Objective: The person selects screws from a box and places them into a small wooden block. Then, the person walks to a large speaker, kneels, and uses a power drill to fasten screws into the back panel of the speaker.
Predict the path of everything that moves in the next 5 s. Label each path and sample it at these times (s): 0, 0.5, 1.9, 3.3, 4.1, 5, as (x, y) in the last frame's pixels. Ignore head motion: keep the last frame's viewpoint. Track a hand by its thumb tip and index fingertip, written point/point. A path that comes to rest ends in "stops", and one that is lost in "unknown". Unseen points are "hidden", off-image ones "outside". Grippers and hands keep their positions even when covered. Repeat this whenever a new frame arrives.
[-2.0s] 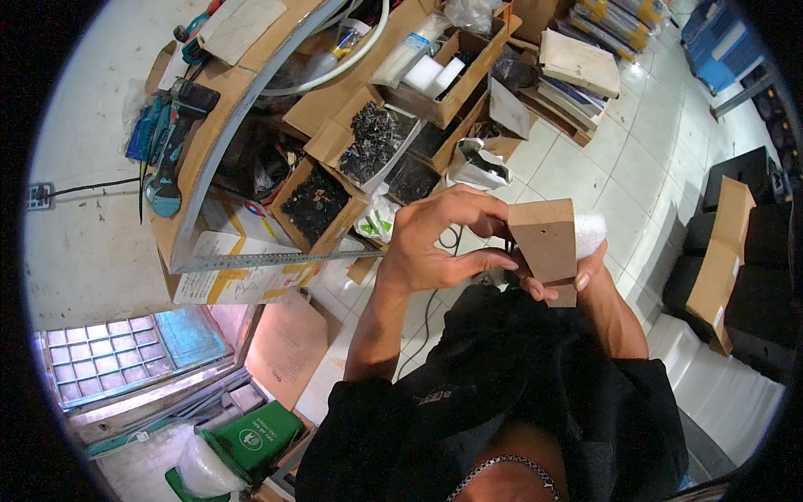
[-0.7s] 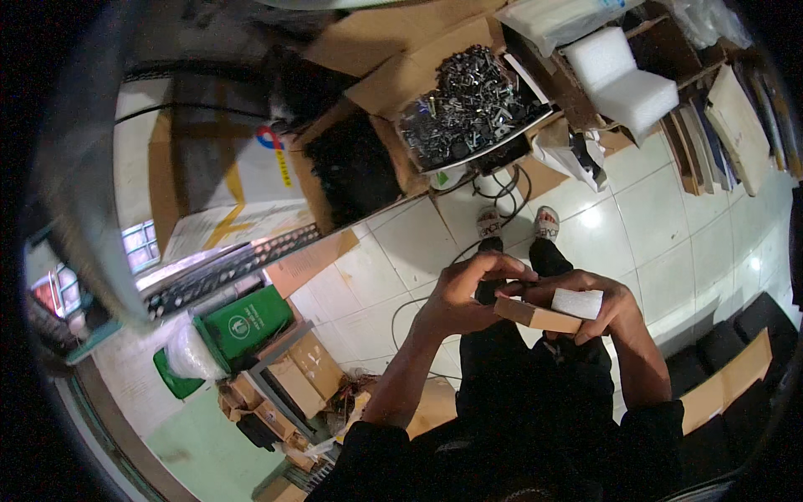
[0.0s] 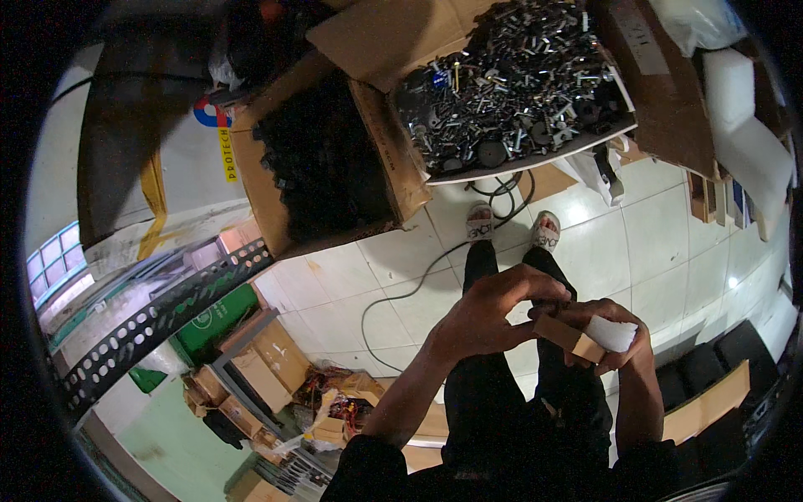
wooden block: (568, 338) (547, 319) (597, 292) (610, 283) (566, 350) (522, 191)
white foam piece: (611, 333) (590, 314) (629, 291) (651, 274) (626, 330) (527, 150)
small bunch of screws: hidden hidden hidden (570, 275) (566, 290) (497, 280)
left hand: (552, 331)/(557, 292) (536, 317)/(543, 274) (495, 138)/(493, 127) (572, 301)/(549, 275) (549, 314)/(524, 260) (500, 302)/(433, 258)
right hand: (600, 383)/(567, 320) (592, 362)/(550, 305) (620, 329)/(581, 270) (635, 331)/(572, 258) (614, 387)/(573, 305) (521, 201)/(506, 186)

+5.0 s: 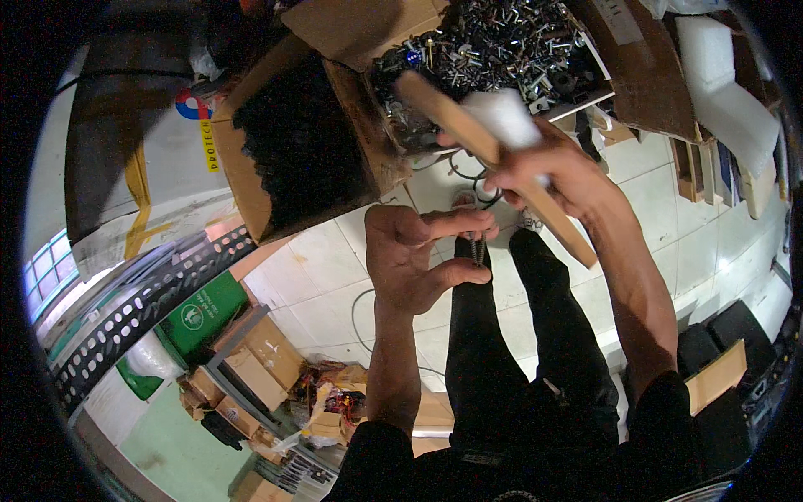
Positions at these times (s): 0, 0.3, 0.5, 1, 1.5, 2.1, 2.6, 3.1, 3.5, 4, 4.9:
wooden block: (499, 159) (498, 179) (587, 243) (682, 428) (729, 398) (647, 390) hidden hidden hidden (744, 378) (722, 417)
white foam piece: (503, 118) (490, 135) (615, 233) (697, 425) (733, 399) (649, 390) hidden hidden hidden (741, 380) (719, 420)
small bunch of screws: (478, 248) (427, 250) (475, 276) (725, 417) hidden hidden hidden hidden hidden hidden hidden
left hand: (483, 272)/(411, 228) (438, 265)/(369, 235) (463, 272)/(408, 243) (712, 419)/(745, 406) (738, 386)/(739, 373) unknown
right hand: (499, 167)/(484, 156) (490, 191)/(470, 122) (588, 281)/(581, 205) (681, 450)/(702, 383) (732, 402)/(737, 381) (653, 382)/(644, 386) unknown

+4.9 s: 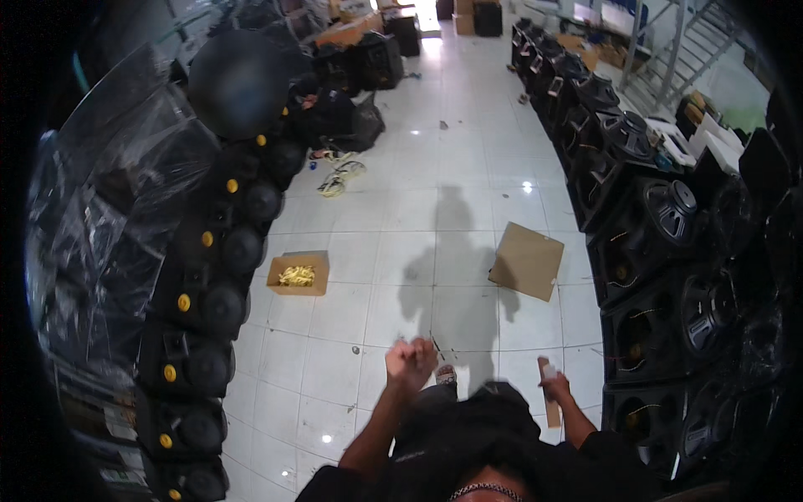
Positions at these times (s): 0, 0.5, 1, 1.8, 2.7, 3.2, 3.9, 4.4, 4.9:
wooden block: (548, 393) (535, 279) (517, 145) (491, 54) hidden hidden hidden (451, 15) (447, 12)
white foam piece: (550, 371) (537, 262) (519, 143) (489, 51) hidden hidden hidden (451, 15) (447, 12)
left hand: (413, 347)/(415, 354) (424, 27)/(444, 45) outside/(448, 1) (427, 83)/(425, 87) (434, 33)/(433, 36) (425, 25)/(424, 27) (427, 12)/(426, 14) (432, 3)/(432, 5) outside/(428, 1)
right hand: (540, 388)/(548, 382) (526, 269)/(532, 270) (509, 147)/(515, 150) (488, 53)/(490, 54) (462, 38)/(463, 40) (457, 31)/(458, 33) (452, 21)/(453, 23) (449, 15)/(450, 16) (444, 12)/(446, 13)

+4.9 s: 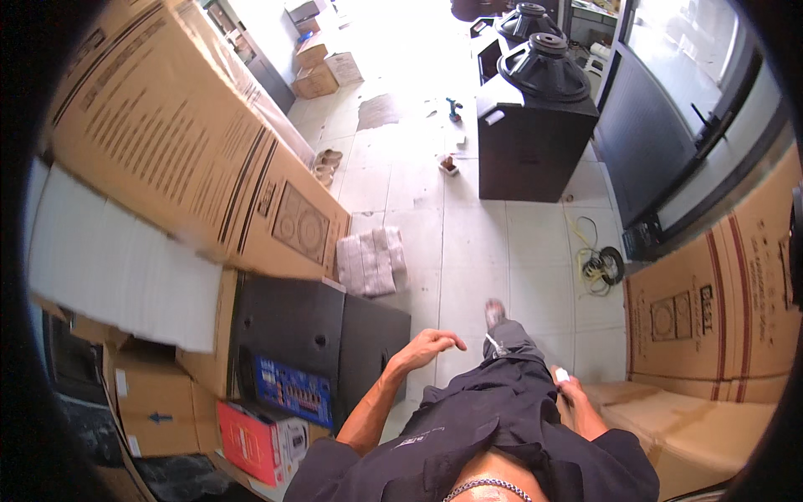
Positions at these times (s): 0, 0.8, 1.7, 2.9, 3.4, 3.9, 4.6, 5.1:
wooden block: (560, 393) (442, 118) (433, 86) (501, 104) (499, 100) (499, 97) hidden hidden
white foam piece: (562, 375) (444, 106) (447, 90) (499, 93) (504, 103) (501, 101) (438, 92) (453, 155)
black panel with white print: hidden hidden hidden (435, 79) (428, 84) (431, 80) (430, 90) (449, 147)
left hand: (449, 344)/(455, 350) (359, 113)/(360, 115) (467, 73)/(468, 76) (442, 62)/(436, 62) (433, 66)/(429, 71) (436, 64)/(431, 66) (430, 77)/(426, 78) (439, 116)/(439, 118)
right hand: (549, 384)/(555, 381) (434, 107)/(447, 110) (441, 83)/(443, 91) (497, 94)/(506, 95) (500, 107)/(511, 103) (498, 105)/(509, 102) (433, 85)/(438, 94) (446, 148)/(451, 155)

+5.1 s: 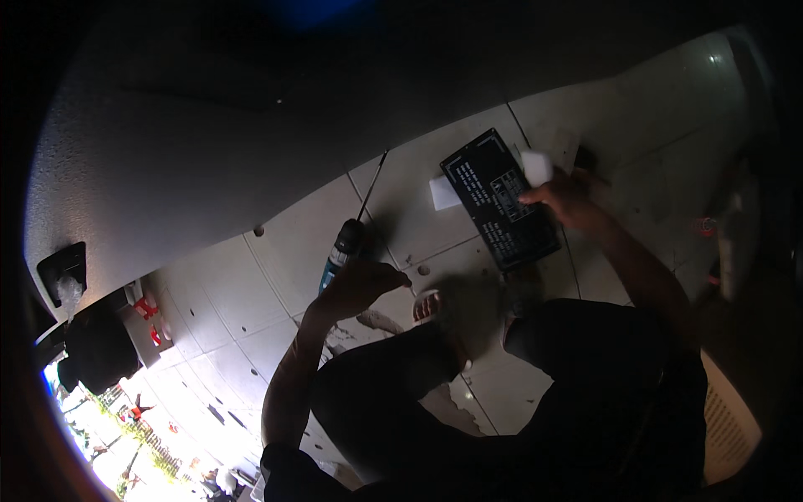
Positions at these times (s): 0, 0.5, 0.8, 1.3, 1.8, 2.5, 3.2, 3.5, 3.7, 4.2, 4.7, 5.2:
white foam piece: (537, 167) (510, 174) (474, 64) outside outside outside outside outside outside outside outside outside
black panel with white print: (499, 198) (479, 198) (478, 236) stops
left hand: (401, 290)/(408, 285) (394, 261)/(407, 255) (315, 208)/(321, 190) (275, 97)/(275, 82) unknown
right hand: (525, 199)/(521, 179) (501, 193)/(508, 171) (446, 116)/(463, 63) outside outside outside (286, 0)/outside (308, 7)/outside (305, 1)/outside (294, 0)/outside outside (296, 2)/outside

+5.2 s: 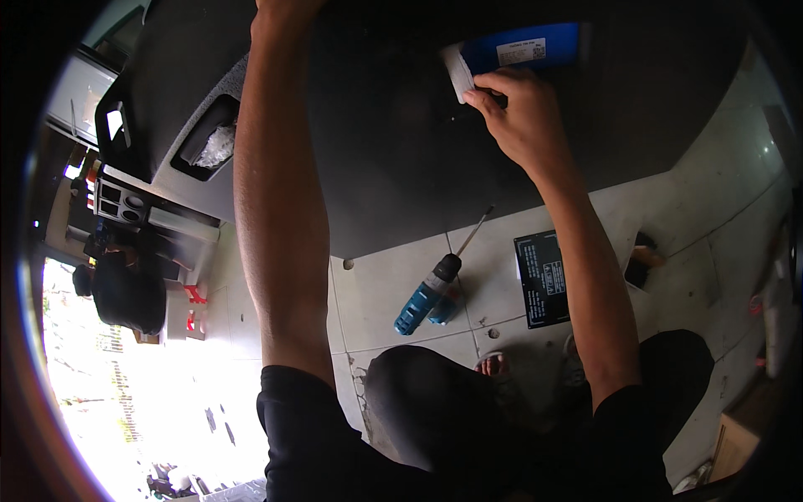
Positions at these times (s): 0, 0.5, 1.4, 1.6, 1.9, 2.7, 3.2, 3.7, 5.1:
white foam piece: (458, 72) (452, 68) (454, 68) (452, 68) (449, 69) (440, 71) (440, 71) (440, 71) hidden
black panel with white print: (543, 279) (543, 279) (543, 279) (543, 279) (543, 279) (667, 276) (645, 230) (581, 83) (518, 68)
flat white foam pad: hidden hidden hidden hidden hidden (549, 264) (522, 61) (509, 46) hidden
right hand: (471, 92)/(478, 88) (472, 87)/(473, 91) (454, 63)/(467, 67) (494, 74)/(515, 94) (594, 274)/(603, 268) (676, 303)/(673, 290) (666, 250)/(663, 233) (642, 73)/(627, 52) (561, 34)/(546, 15)

